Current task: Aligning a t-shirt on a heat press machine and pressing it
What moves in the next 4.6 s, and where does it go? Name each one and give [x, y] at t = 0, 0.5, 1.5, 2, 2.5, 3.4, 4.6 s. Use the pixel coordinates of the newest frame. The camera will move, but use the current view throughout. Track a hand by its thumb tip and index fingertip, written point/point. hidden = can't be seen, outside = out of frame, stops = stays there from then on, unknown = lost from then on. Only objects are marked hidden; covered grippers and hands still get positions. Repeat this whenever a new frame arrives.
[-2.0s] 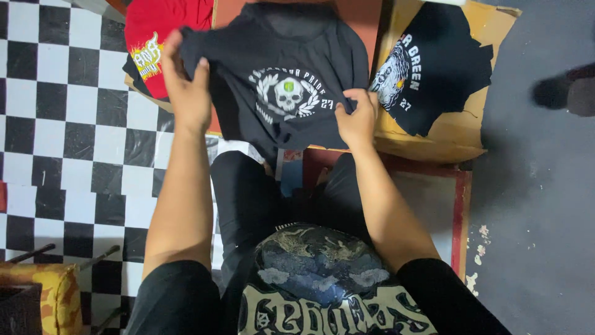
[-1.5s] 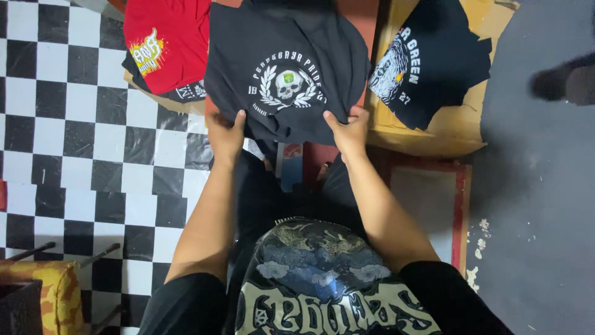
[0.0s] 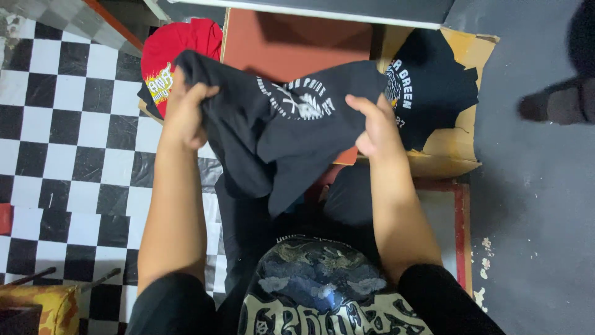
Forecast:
black t-shirt with skull and wreath print: [284, 121] [291, 89] [293, 92] [291, 97] [292, 105] [296, 122] [294, 99]
left hand: [214, 86]/[199, 58] [232, 106]/[211, 104] [237, 125]/[225, 126] [235, 123]/[224, 123] [226, 136]/[216, 133] [239, 128]/[236, 129] [232, 70]/[191, 60]
right hand: [348, 99]/[358, 81] [335, 118]/[355, 112] [334, 136]/[358, 122] [332, 134]/[350, 126] [339, 153]/[354, 138] [328, 133]/[342, 130] [358, 84]/[375, 71]

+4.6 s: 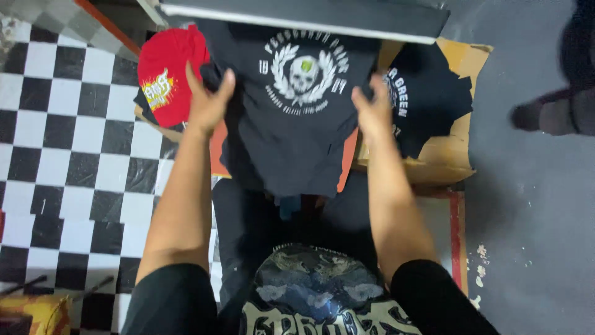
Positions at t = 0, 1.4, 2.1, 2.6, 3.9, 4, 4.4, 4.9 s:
left hand: [230, 73]/[189, 63] [235, 126]/[229, 132] [233, 148]/[221, 153] [232, 135]/[218, 135] [234, 141]/[218, 137] [235, 141]/[221, 139] [234, 138]/[223, 142] [230, 136]/[220, 143]
right hand: [356, 88]/[372, 76] [332, 140]/[344, 130] [352, 143]/[353, 138] [359, 100]/[360, 90] [387, 71]/[395, 56] [368, 87]/[375, 76] [324, 145]/[346, 136] [337, 150]/[360, 144]

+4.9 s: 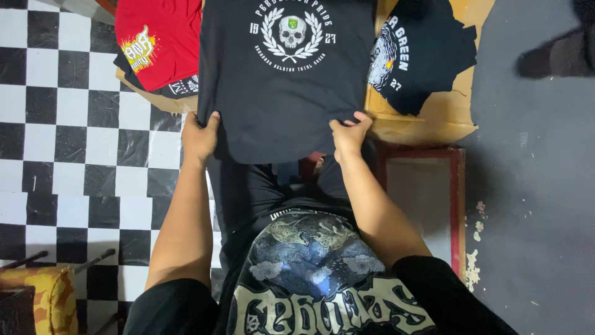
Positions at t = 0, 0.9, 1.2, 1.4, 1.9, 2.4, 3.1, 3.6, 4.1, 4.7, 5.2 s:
black t-shirt with skull and wreath print: [286, 73] [284, 73] [284, 75] [285, 73] [287, 75] [285, 74] [285, 66] [284, 64] [286, 66] [282, 62] [279, 57]
left hand: [217, 113]/[207, 120] [215, 126]/[207, 126] [216, 129]/[207, 127] [222, 108]/[209, 112] [218, 121]/[206, 117] [225, 121]/[190, 84] [285, 120]/[257, 76] [253, 116]/[219, 83] [216, 98]/[200, 79] [217, 97]/[198, 79] [197, 107]/[188, 114]
right hand: [334, 123]/[358, 116] [340, 121]/[357, 116] [344, 121]/[362, 114] [340, 116]/[351, 121] [344, 126]/[361, 120] [335, 125]/[358, 96] [302, 104]/[324, 75] [311, 117]/[346, 90] [337, 110]/[347, 89] [339, 95]/[348, 83] [334, 114]/[357, 104]

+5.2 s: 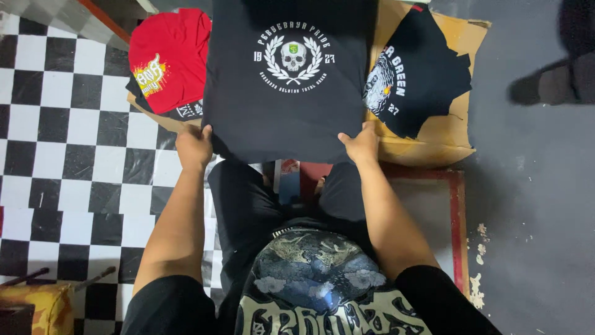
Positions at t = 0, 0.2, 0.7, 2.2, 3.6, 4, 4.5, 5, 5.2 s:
black t-shirt with skull and wreath print: [290, 82] [290, 79] [288, 86] [296, 50] [294, 48] [292, 81] [297, 99] stops
left hand: [212, 126]/[202, 132] [203, 116]/[198, 124] [204, 132]/[189, 119] [240, 112]/[227, 81] [259, 120]/[272, 88] [260, 124]/[274, 99] [285, 132]/[287, 118] [330, 7]/outside outside
right hand: [340, 134]/[362, 125] [340, 132]/[362, 128] [351, 146]/[378, 122] [335, 116]/[345, 90] [318, 125]/[323, 91] [323, 141]/[324, 106] [321, 132]/[321, 108] outside outside

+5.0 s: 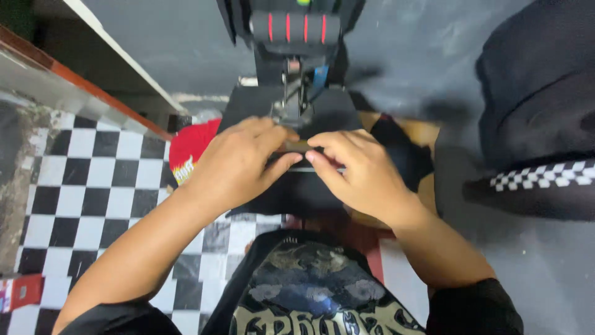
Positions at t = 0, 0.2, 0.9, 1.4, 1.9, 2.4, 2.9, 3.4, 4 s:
heat press upper platen with lever handle: [292, 121] [292, 121] [287, 121] [286, 140] [287, 163] [299, 170] stops
left hand: [297, 160]/[287, 146] [283, 109]/[292, 64] [281, 45]/[279, 48] [283, 66]/[283, 66] [281, 215]/[290, 195] [284, 231]/[284, 234] [283, 220]/[284, 224] [282, 221]/[281, 223] [284, 223]/[284, 219]
right hand: [313, 153]/[309, 143] [304, 99]/[304, 89] [304, 59]/[300, 36] [306, 83]/[303, 59] [297, 217]/[293, 198] [300, 237]/[303, 236] [297, 232]/[300, 227] [297, 231]/[296, 224] [296, 230]/[295, 221]

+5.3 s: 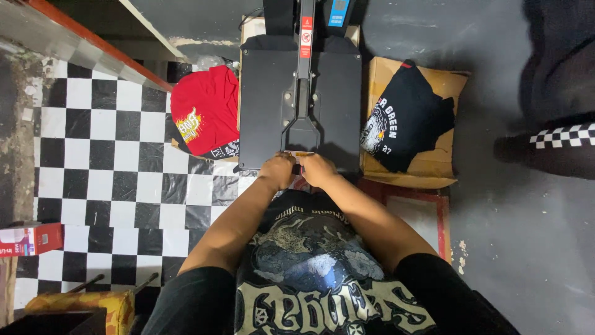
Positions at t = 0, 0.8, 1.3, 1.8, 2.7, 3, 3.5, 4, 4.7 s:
heat press upper platen with lever handle: [300, 110] [300, 111] [301, 109] [300, 112] [299, 102] [297, 100] [289, 82] [284, 86] [287, 80]
left hand: [294, 174]/[288, 162] [296, 177]/[294, 165] [293, 178]/[293, 164] [292, 173]/[289, 165] [294, 174]/[295, 159] [297, 121]/[302, 93] outside outside [236, 72]/[213, 41]
right hand: [302, 174]/[300, 165] [303, 175]/[301, 165] [301, 176]/[300, 165] [301, 177]/[301, 165] [307, 171]/[308, 159] [323, 117]/[317, 97] outside outside [324, 76]/[343, 40]

